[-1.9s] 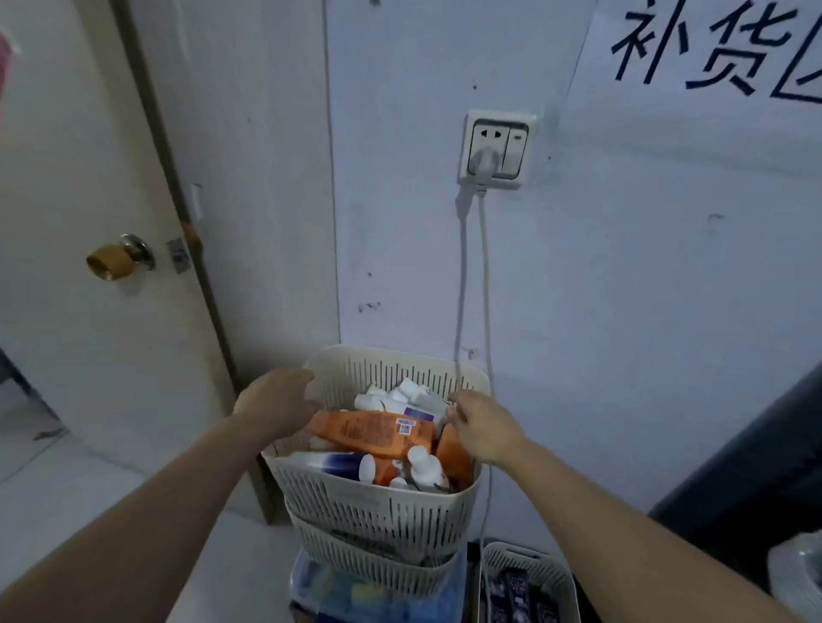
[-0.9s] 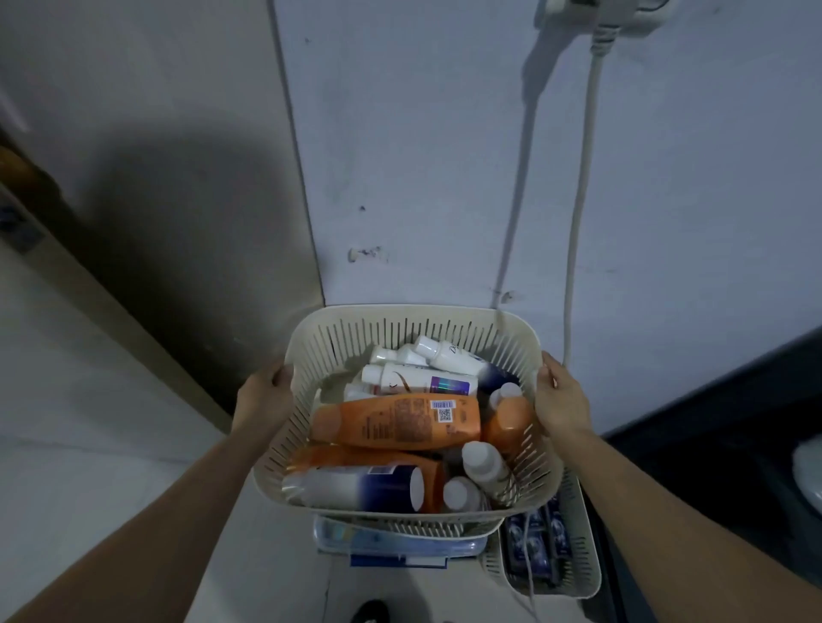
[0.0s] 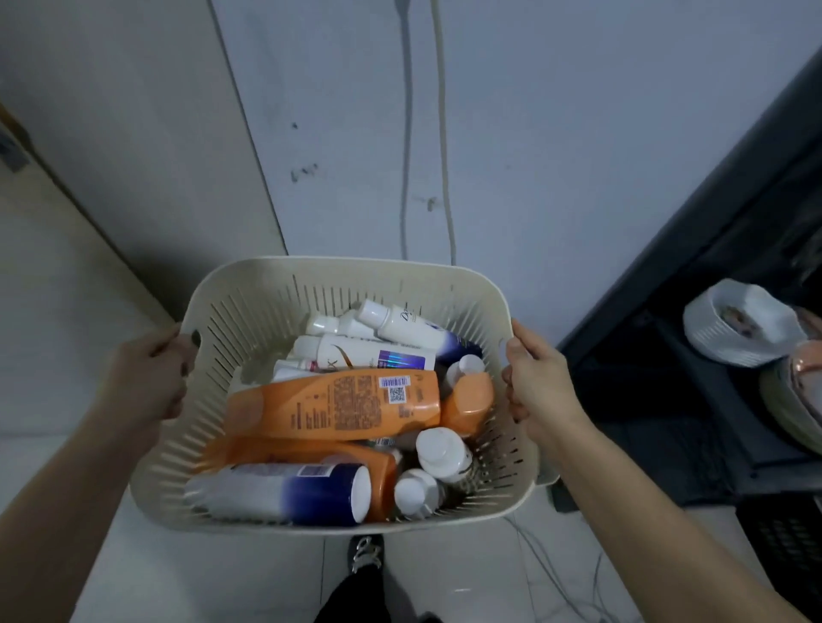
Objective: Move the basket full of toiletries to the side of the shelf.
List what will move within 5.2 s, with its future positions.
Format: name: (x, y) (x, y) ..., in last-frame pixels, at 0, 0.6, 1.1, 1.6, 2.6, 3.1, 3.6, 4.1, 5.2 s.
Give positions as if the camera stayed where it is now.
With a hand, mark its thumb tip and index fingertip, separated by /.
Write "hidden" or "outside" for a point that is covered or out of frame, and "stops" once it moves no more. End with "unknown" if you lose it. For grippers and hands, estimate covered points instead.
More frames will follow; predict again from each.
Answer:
cream slotted basket of orange and white bottles: (342, 396) outside outside outside outside outside outside outside outside
left hand: (187, 337)/(201, 346) (402, 434)/(410, 441) (810, 570)/outside outside outside outside outside outside outside
right hand: (515, 340)/(505, 308) outside outside unknown

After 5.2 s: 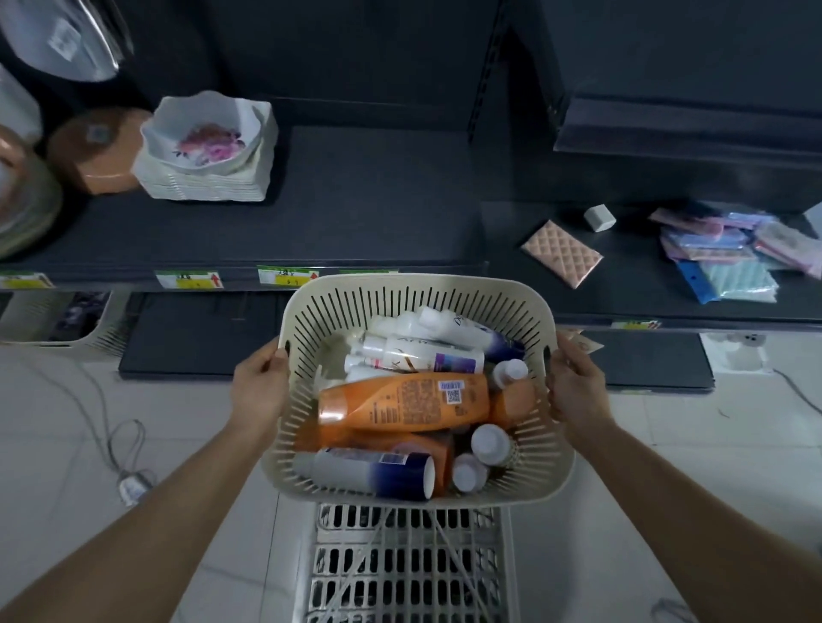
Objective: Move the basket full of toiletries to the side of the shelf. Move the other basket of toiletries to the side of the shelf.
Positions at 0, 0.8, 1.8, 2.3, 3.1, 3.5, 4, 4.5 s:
cream slotted basket of orange and white bottles: (419, 389) (415, 407) (97, 568) hidden hidden hidden hidden hidden
left hand: (279, 349)/(304, 347) (248, 403)/(248, 401) outside unknown
right hand: (554, 355)/(547, 331) (523, 367)/(531, 338) outside outside outside outside outside outside

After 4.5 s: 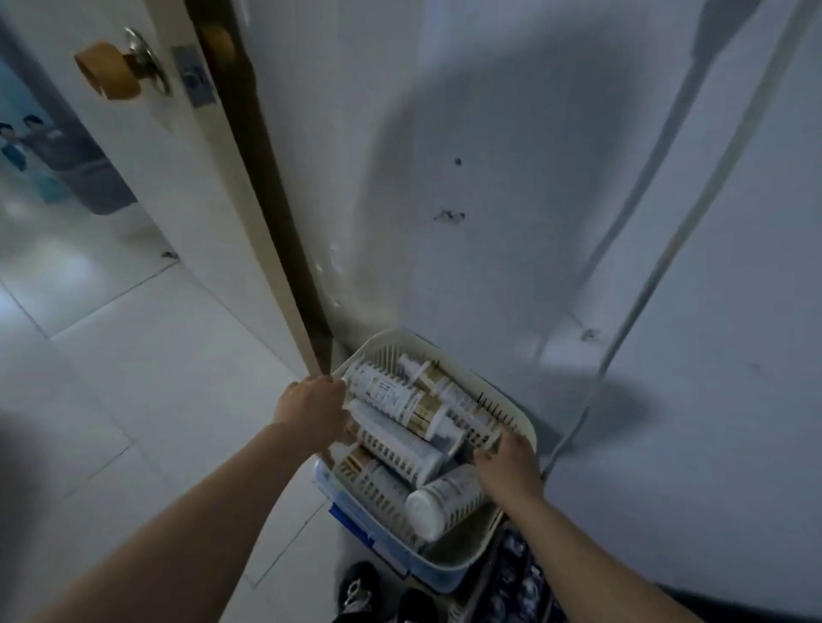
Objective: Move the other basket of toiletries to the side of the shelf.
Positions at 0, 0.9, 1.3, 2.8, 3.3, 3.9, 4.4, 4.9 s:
cream slotted basket of white and gold pump bottles: (421, 450) (418, 473) (384, 502) outside hidden hidden hidden hidden
left hand: (350, 399)/(345, 392) (353, 358)/(348, 380) (273, 423)/(283, 453) unknown
right hand: (477, 449)/(496, 431) (536, 461)/(517, 497) (502, 429)/(493, 457) outside unknown

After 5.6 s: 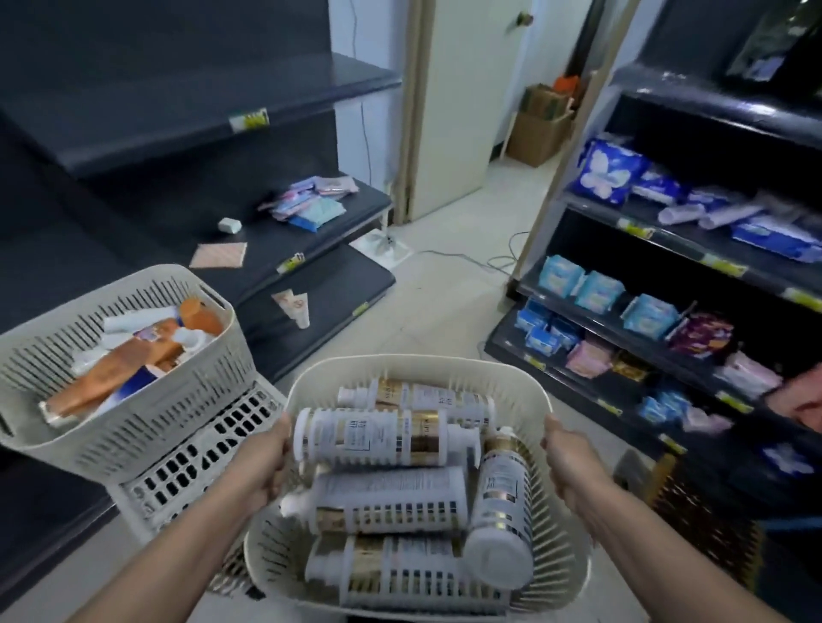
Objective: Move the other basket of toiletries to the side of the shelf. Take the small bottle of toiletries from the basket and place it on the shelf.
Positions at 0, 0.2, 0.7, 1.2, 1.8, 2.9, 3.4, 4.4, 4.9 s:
cream slotted basket of white and gold pump bottles: (419, 488) (388, 429) (326, 382) (258, 433) (229, 453) (169, 480) stops
white and blue Dove bottle: hidden hidden hidden hidden hidden (156, 295) (156, 295) (150, 318) (152, 313)
left hand: (288, 409)/(293, 446) (256, 377)/(266, 405) (184, 397)/(213, 414) (80, 488)/(119, 497) (48, 514)/(78, 529) (157, 332)/(136, 345) (165, 305)/(156, 322) (98, 344)/(52, 371) (110, 336)/(85, 353)
right hand: (557, 413)/(537, 445) (496, 349)/(487, 378) (378, 282)/(382, 307) (302, 314)/(301, 344) (279, 338)/(282, 360) (208, 275)/(219, 280) (195, 253)/(188, 255) (143, 316)/(144, 321) (148, 316)/(139, 310)

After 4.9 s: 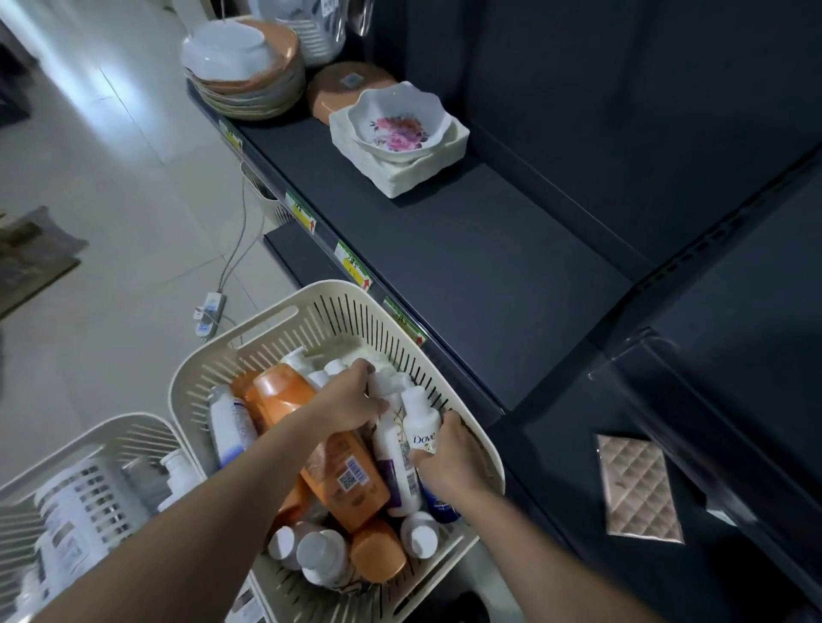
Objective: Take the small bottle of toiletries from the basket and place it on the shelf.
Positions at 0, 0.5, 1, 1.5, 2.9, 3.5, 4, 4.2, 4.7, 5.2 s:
white and purple Lux bottle: (393, 450) (404, 436) outside hidden outside outside hidden hidden hidden hidden
white and blue Dove bottle: (426, 450) (447, 454) outside hidden outside outside hidden hidden hidden hidden
left hand: (386, 401)/(370, 374) (415, 402)/(392, 375) (519, 456)/(486, 439) unknown
right hand: (415, 448)/(436, 427) (425, 453)/(446, 419) outside/(680, 584) unknown

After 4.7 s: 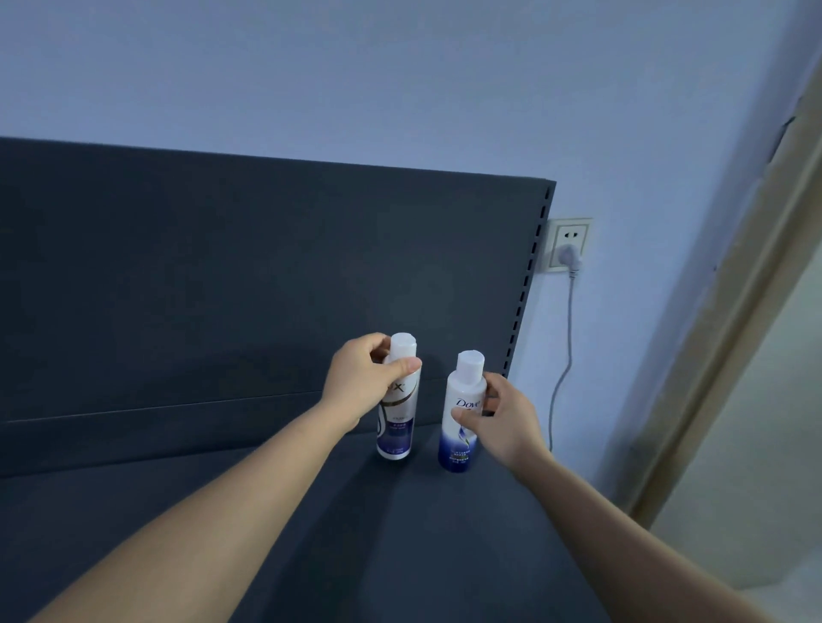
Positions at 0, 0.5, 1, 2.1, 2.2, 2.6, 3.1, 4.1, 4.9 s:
white and purple Lux bottle: (398, 397) (419, 388) (419, 389) (423, 398) (423, 398) (423, 398) hidden hidden hidden
white and blue Dove bottle: (462, 411) (465, 391) (464, 387) (475, 389) (475, 389) hidden hidden hidden hidden
left hand: (418, 360)/(402, 358) (435, 356)/(420, 360) (426, 385)/(415, 347) (280, 451)/(258, 420) (205, 508)/(173, 471) outside unknown
right hand: (456, 415)/(467, 387) (459, 395)/(466, 376) (453, 395)/(466, 379) (365, 431)/(360, 402) (313, 465)/(304, 425) outside unknown

